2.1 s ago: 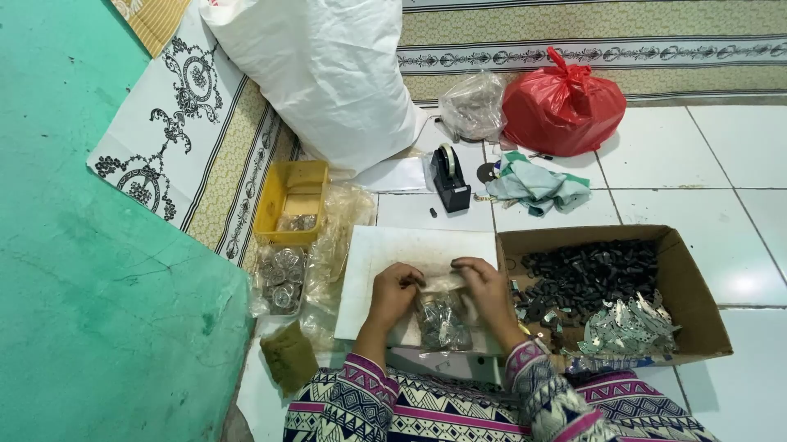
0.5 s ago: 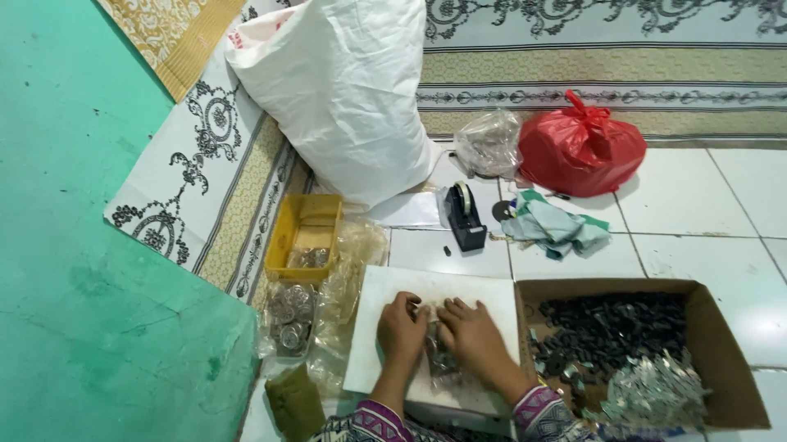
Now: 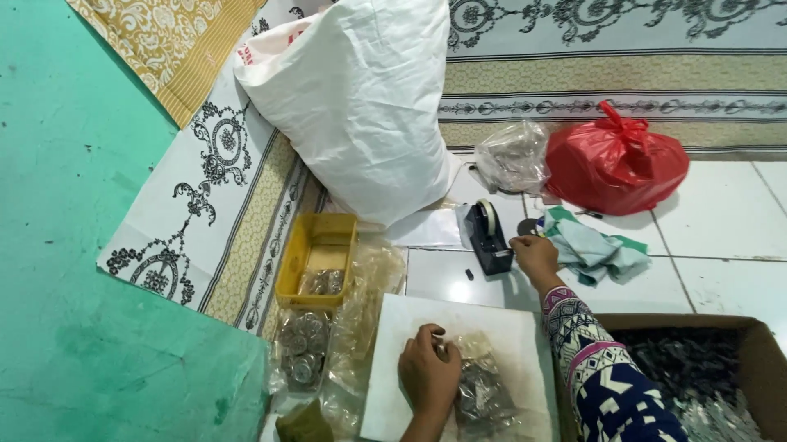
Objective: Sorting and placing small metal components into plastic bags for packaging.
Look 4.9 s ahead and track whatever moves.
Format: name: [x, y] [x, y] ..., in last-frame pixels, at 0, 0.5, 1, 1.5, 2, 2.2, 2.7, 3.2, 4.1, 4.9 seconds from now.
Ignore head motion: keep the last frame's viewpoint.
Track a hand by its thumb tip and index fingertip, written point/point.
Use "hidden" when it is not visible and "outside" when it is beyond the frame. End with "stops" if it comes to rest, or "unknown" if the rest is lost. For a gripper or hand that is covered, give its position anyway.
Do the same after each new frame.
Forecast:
small clear plastic bag of metal parts: [482, 387] [478, 382] [482, 385] [482, 386] [481, 385] [478, 385] [475, 388] [481, 390] [471, 383] [468, 357]
left hand: [449, 350]/[440, 334] [448, 345]/[438, 330] [449, 345]/[439, 329] [450, 346]/[441, 329] [451, 346]/[442, 326] [449, 347]/[448, 328] [463, 340]/[452, 328] [461, 349]/[452, 330] [459, 336]/[459, 338] [449, 336]/[448, 329]
right hand: [513, 241]/[513, 245] [506, 236]/[508, 242] [509, 261]/[511, 269] [509, 284]/[514, 291] [477, 337]/[472, 341] [471, 351]/[472, 363] [471, 350]/[475, 359] [466, 348]/[475, 356] [463, 352]/[471, 362] [469, 393]/[472, 354]

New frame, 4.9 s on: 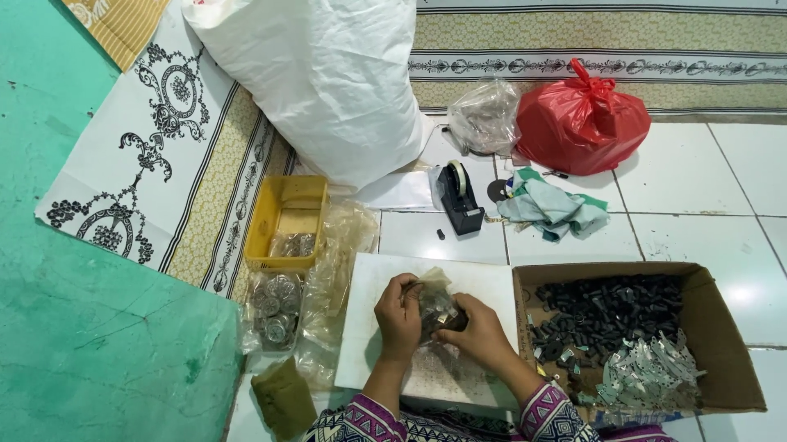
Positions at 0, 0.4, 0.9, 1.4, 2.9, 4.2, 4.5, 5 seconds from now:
small clear plastic bag of metal parts: [438, 308] [434, 313] [440, 312] [423, 291] hidden hidden hidden hidden
left hand: [418, 288]/[418, 281] [387, 283]/[389, 270] [419, 291]/[411, 298] [407, 291]/[399, 272] [347, 264]/[348, 246] [584, 361]/[574, 357] [587, 369]/[573, 356] [606, 378]/[588, 371]
right hand: [439, 342]/[442, 306] [462, 335]/[450, 320] [451, 321]/[465, 304] [458, 289]/[447, 287] [371, 260]/[359, 238] [649, 379]/[650, 351] [638, 376]/[644, 355] [634, 383]/[636, 378]

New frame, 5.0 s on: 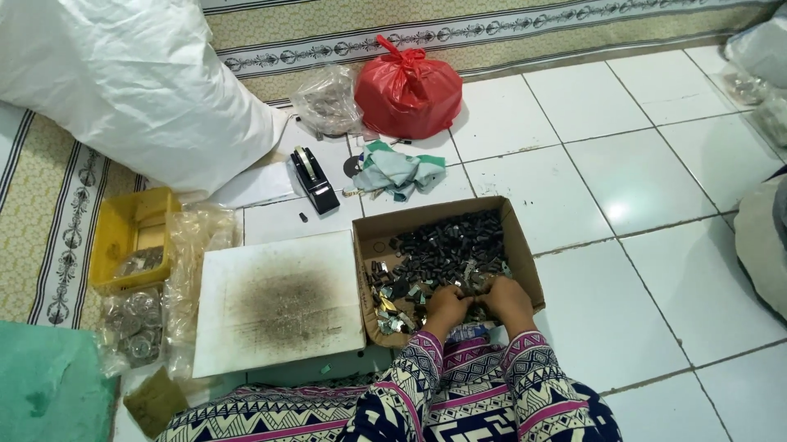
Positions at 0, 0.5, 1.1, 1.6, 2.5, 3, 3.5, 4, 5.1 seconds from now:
bunch of flat silver metal pieces: hidden [475, 284] [477, 282] [480, 284] [456, 283] [452, 292] [345, 308] [302, 306] [302, 306]
left hand: [474, 301]/[464, 300] [463, 298]/[457, 293] [470, 284]/[468, 286] [476, 282]/[468, 284] [447, 274]/[444, 277] [448, 289]/[439, 277] [342, 308]/[325, 290] [276, 307]/[266, 294] [468, 304]/[476, 285]
right hand: [484, 297]/[489, 294] [486, 294]/[489, 290] [484, 292]/[485, 286] [483, 292]/[487, 274] [469, 284]/[475, 260] [456, 285]/[457, 273] [352, 314]/[357, 292] [345, 299]/[346, 284] [497, 288]/[494, 297]

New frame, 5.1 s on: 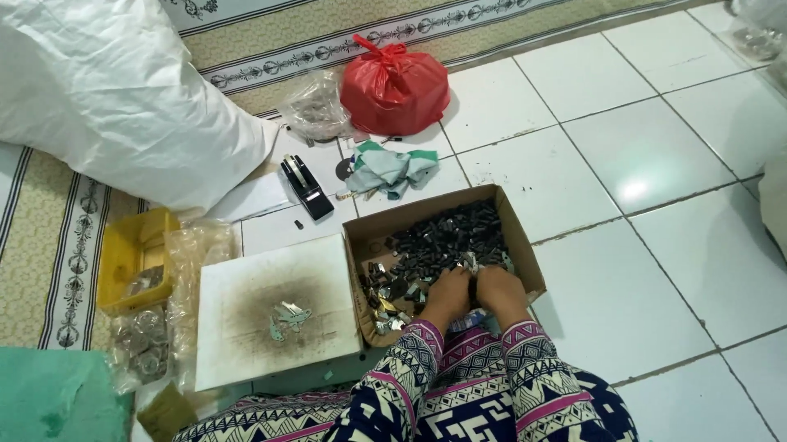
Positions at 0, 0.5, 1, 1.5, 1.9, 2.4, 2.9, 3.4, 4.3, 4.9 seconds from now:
bunch of flat silver metal pieces: [472, 265] [469, 270] [471, 267] [474, 266] [472, 262] [463, 264] [357, 322] [296, 314] hidden hidden
left hand: [462, 300]/[469, 280] [465, 287]/[467, 281] [472, 274]/[462, 268] [465, 278]/[461, 263] [472, 279]/[461, 266] [457, 275]/[448, 265] [351, 328]/[344, 312] [277, 318]/[265, 302] [470, 289]/[476, 282] [473, 305]/[464, 296]
right hand: [488, 281]/[486, 290] [480, 288]/[477, 283] [475, 278]/[478, 263] [481, 273]/[482, 258] [478, 275]/[483, 256] [464, 280]/[469, 259] [361, 329]/[368, 304] [322, 309]/[316, 288] [497, 281]/[491, 275] [493, 289]/[492, 292]

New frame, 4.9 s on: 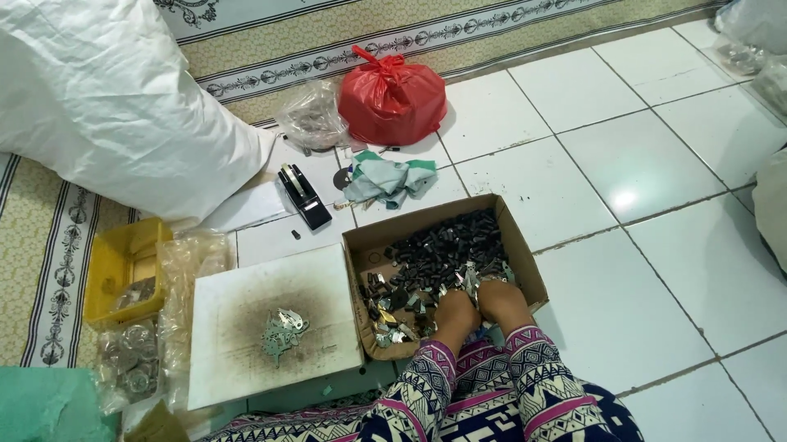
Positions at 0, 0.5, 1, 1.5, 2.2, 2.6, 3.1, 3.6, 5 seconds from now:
bunch of flat silver metal pieces: hidden hidden [468, 284] [468, 275] [362, 326] [299, 322] hidden hidden hidden
left hand: [470, 316]/[461, 308] [466, 315]/[468, 313] [467, 299]/[460, 282] [469, 292]/[461, 284] [357, 343]/[347, 330] [304, 337]/[291, 330] [273, 334]/[265, 320] [420, 310]/[422, 300] [472, 293]/[448, 270]
right hand: [491, 301]/[490, 303] [488, 303]/[486, 307] [485, 295]/[478, 287] [477, 280]/[476, 273] [372, 328]/[375, 314] [311, 322]/[315, 311] [352, 298]/[346, 282] [504, 291]/[496, 279] [482, 287]/[482, 278]

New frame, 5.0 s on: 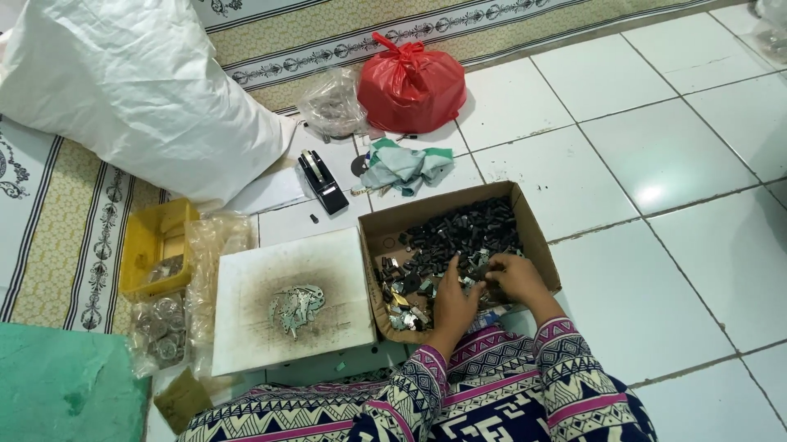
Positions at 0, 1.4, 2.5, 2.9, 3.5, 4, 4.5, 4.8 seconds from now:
bunch of flat silver metal pieces: hidden [476, 266] [426, 291] [406, 296] [298, 302] hidden hidden hidden
left hand: [479, 281]/[455, 258] [471, 278]/[466, 271] [428, 300]/[420, 286] [409, 313]/[404, 296] [303, 316]/[287, 302] [340, 323]/[340, 310] [458, 303]/[463, 294] [489, 299]/[483, 283]
right hand: [489, 276]/[490, 267] [483, 273]/[488, 266] [469, 279]/[474, 265] [404, 304]/[416, 291] [306, 305]/[316, 293] [424, 281]/[426, 267] [507, 287]/[501, 280] [506, 281]/[504, 283]

